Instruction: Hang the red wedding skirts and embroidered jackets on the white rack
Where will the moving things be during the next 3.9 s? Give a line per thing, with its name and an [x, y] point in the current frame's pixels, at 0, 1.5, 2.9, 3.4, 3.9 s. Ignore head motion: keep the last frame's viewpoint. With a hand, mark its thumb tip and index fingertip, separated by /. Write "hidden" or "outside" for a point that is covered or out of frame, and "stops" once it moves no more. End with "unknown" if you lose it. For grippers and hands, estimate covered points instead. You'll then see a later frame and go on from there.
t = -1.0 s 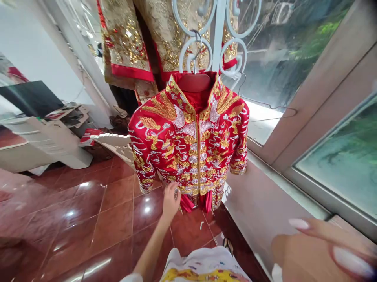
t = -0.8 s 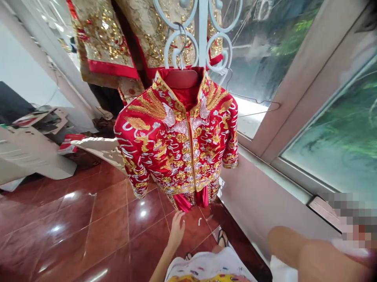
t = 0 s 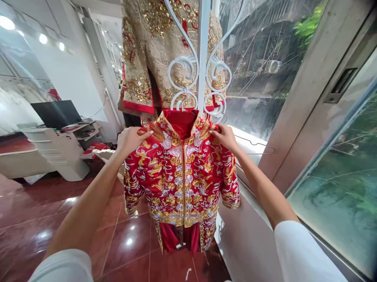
red embroidered jacket on a hanger: [183, 174] [189, 217] [169, 198] [169, 198] hidden
white wire hanger: [249, 146] [249, 146] [187, 128] hidden hidden
left hand: [151, 130]/[143, 137] [172, 196]/[169, 197] [140, 135]/[142, 132] unknown
right hand: [210, 130]/[213, 132] [212, 197]/[211, 192] [212, 111]/[214, 116] [210, 177]/[215, 166] unknown

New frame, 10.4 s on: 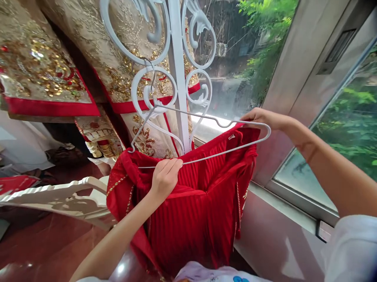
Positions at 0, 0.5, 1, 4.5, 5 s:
white wire hanger: [174, 135] [165, 133] [165, 133] [166, 129] [166, 129]
red pleated wedding skirt: [188, 205] [189, 193] [173, 205] [171, 196] [178, 188]
left hand: [177, 165]/[184, 162] [179, 163]/[182, 159] [175, 164]/[176, 161] [94, 154]/[97, 169] [189, 214]/[185, 209]
right hand: [244, 126]/[242, 127] [238, 78]/[233, 84] [222, 141]/[224, 123] [224, 127]/[219, 126] [189, 208]/[188, 208]

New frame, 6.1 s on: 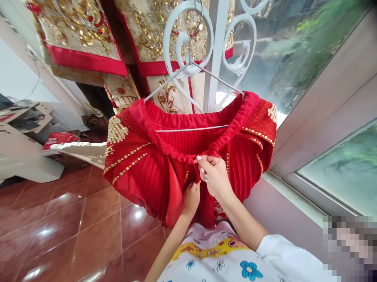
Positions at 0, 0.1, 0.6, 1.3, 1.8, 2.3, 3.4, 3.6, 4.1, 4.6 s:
red pleated wedding skirt: [191, 161] [191, 159] [192, 160] [193, 160] [199, 161] [200, 160] [198, 165] stops
left hand: [197, 184]/[199, 186] [199, 186]/[197, 184] [196, 163]/[199, 168] [212, 198]/[213, 211] [186, 189]/[192, 190] [195, 174]/[190, 172] [205, 182]/[209, 187] [165, 165]/[161, 172] [186, 152]/[174, 149] [192, 148]/[194, 146]
right hand: [197, 157]/[198, 168] [200, 166]/[199, 177] [209, 168]/[210, 175] [208, 182]/[204, 185] [202, 187]/[205, 190] [202, 191]/[203, 195] [205, 188]/[203, 190] [238, 166]/[230, 164] [238, 147]/[234, 149] [223, 143]/[217, 145]

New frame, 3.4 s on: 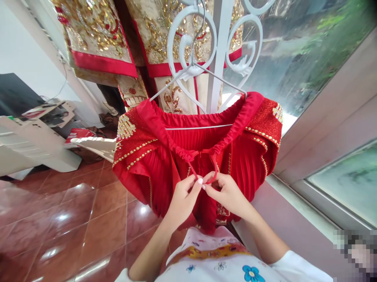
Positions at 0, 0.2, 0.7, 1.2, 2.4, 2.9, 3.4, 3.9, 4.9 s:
left hand: [202, 180]/[207, 185] [164, 160]/[160, 167] [186, 150]/[175, 146] [192, 146]/[195, 144] [202, 126]/[200, 125] [199, 131]/[200, 132] [189, 134]/[187, 137] [190, 128]/[181, 125] [157, 118]/[157, 106]
right hand: [203, 185]/[201, 187] [237, 166]/[229, 163] [237, 147]/[234, 150] [223, 142]/[217, 144] [207, 125]/[202, 127] [205, 125]/[199, 130] [220, 129]/[217, 132] [221, 135]/[220, 136] [273, 102]/[272, 85]

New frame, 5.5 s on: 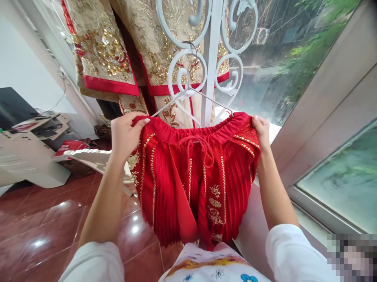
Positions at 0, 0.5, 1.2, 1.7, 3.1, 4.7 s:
left hand: [148, 118]/[148, 116] [125, 114]/[132, 128] [183, 154]/[184, 161] [184, 146]/[180, 148] [145, 177]/[137, 184] [132, 97]/[140, 114]
right hand: [252, 116]/[250, 126] [257, 116]/[253, 126] [223, 148]/[223, 153] [229, 139]/[227, 137] [253, 166]/[265, 170] [237, 101]/[242, 115]

